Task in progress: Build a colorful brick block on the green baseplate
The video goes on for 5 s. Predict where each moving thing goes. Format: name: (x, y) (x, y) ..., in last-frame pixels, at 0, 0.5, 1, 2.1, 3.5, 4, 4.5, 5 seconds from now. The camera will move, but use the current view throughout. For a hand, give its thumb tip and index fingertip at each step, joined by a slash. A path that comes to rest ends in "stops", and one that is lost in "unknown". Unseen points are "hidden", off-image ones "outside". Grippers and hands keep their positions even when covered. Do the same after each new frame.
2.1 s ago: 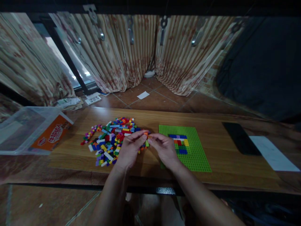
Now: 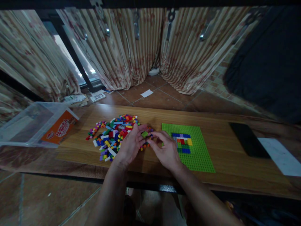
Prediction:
lime green brick: (145, 134) (157, 136) (185, 140) (187, 141) hidden (186, 141) stops
left hand: (137, 123)/(147, 126) (149, 125)/(161, 128) (173, 138)/(172, 137) (173, 142)/(173, 139) (184, 151)/(186, 144) (181, 148)/(181, 141) (176, 144)/(178, 139) (184, 152)/(186, 144)
right hand: (150, 140)/(149, 135) (157, 139)/(154, 134) (187, 142)/(184, 140) (190, 139)/(192, 138) (189, 140)/(188, 141) (189, 136)/(189, 138) (186, 138)/(188, 139) (186, 138)/(187, 139)

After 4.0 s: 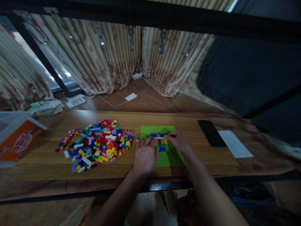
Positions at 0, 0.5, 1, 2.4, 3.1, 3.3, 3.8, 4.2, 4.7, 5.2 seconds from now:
left hand: (157, 148)/(158, 141) (152, 145)/(154, 139) (160, 151)/(162, 144) (160, 151)/(162, 144) (133, 130)/(134, 125) (119, 126)/(123, 127) (140, 131)/(144, 141) (148, 128)/(151, 136) (115, 126)/(115, 129) (109, 139)/(108, 136)
right hand: (165, 136)/(165, 138) (163, 138)/(165, 139) (163, 138)/(164, 138) (164, 139)/(164, 140) (173, 127)/(171, 130) (159, 132)/(159, 130) (151, 143)/(150, 134) (154, 146)/(151, 133) (151, 135)/(150, 131) (132, 140)/(128, 139)

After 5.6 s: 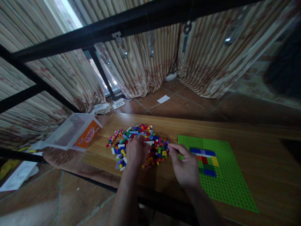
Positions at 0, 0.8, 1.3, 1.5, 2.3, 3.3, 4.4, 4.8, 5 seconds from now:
gray brick: hidden hidden hidden hidden (179, 147) (196, 147) (196, 149) (209, 146) (214, 146)
left hand: (144, 144)/(145, 141) (131, 138)/(134, 134) (136, 138)/(138, 136) (136, 138)/(136, 137) (182, 146)/(182, 149) (193, 158)/(190, 142) (192, 159)/(191, 143) stops
right hand: (172, 148)/(167, 146) (172, 147)/(169, 145) (172, 148)/(169, 146) (172, 148)/(169, 146) (183, 148)/(179, 143) (200, 150)/(194, 144) (195, 156)/(193, 145) (214, 149)/(208, 143) (220, 150)/(213, 145)

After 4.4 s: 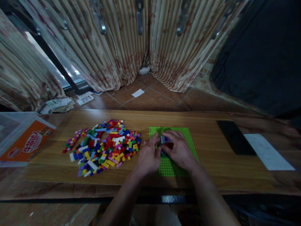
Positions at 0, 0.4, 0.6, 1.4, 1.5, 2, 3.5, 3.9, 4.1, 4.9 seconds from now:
gray brick: (163, 139) (173, 134) (176, 133) (176, 138) (176, 138) (169, 139) stops
left hand: (159, 148)/(159, 134) (159, 148)/(159, 134) (159, 148)/(160, 135) (166, 147)/(168, 138) (166, 148)/(168, 139) (165, 147)/(167, 138) (160, 145)/(166, 134) (148, 136)/(149, 128) (135, 130)/(134, 125) (65, 134)/(68, 142)
right hand: (162, 145)/(161, 136) (176, 137)/(172, 132) (180, 136)/(176, 133) (180, 140)/(174, 137) (181, 140)/(175, 137) (174, 140)/(167, 138) (178, 133)/(174, 130) (183, 130)/(179, 129) (174, 134)/(172, 133) (139, 145)/(137, 144)

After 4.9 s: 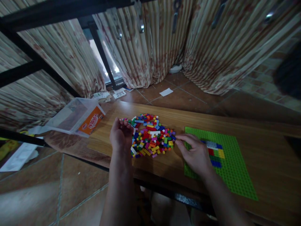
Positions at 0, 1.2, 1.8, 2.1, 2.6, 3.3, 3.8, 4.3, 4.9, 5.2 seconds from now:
orange brick: hidden hidden (148, 141) (164, 128) (240, 134) (224, 144) (222, 143) (219, 143) stops
left hand: (119, 118)/(121, 124) (123, 118)/(124, 123) (124, 118)/(125, 123) (124, 118)/(126, 122) (135, 117)/(137, 121) (147, 117)/(150, 121) (146, 117)/(149, 121) (148, 117)/(151, 122) (152, 118)/(153, 124) (144, 117)/(146, 123)
right hand: (177, 141)/(175, 139) (156, 141)/(152, 141) (149, 143)/(145, 141) (169, 132)/(163, 126) (240, 133)/(236, 131) (225, 141)/(221, 142) (222, 140)/(218, 141) (219, 141)/(215, 141) (219, 141)/(216, 141) (247, 134)/(240, 135)

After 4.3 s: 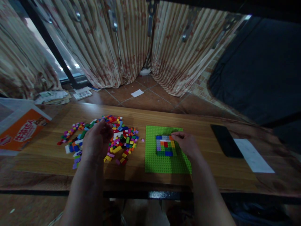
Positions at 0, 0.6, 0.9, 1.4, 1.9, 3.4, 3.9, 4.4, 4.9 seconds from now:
red brick: hidden hidden hidden hidden hidden hidden (146, 136) (160, 134) (159, 136)
left hand: (104, 121)/(107, 125) (109, 121)/(110, 127) (99, 120)/(101, 127) (82, 120)/(85, 128) (49, 131)/(51, 137) (101, 132)/(100, 130) (144, 136)/(146, 139) (151, 133)/(150, 131) (155, 135)/(154, 131)
right hand: (172, 135)/(170, 136) (172, 135)/(171, 136) (188, 127)/(185, 128) (139, 148)/(136, 146) (112, 171)/(110, 175) (122, 152)/(116, 152) (148, 140)/(146, 134) (162, 135)/(160, 133) (160, 138)/(159, 136)

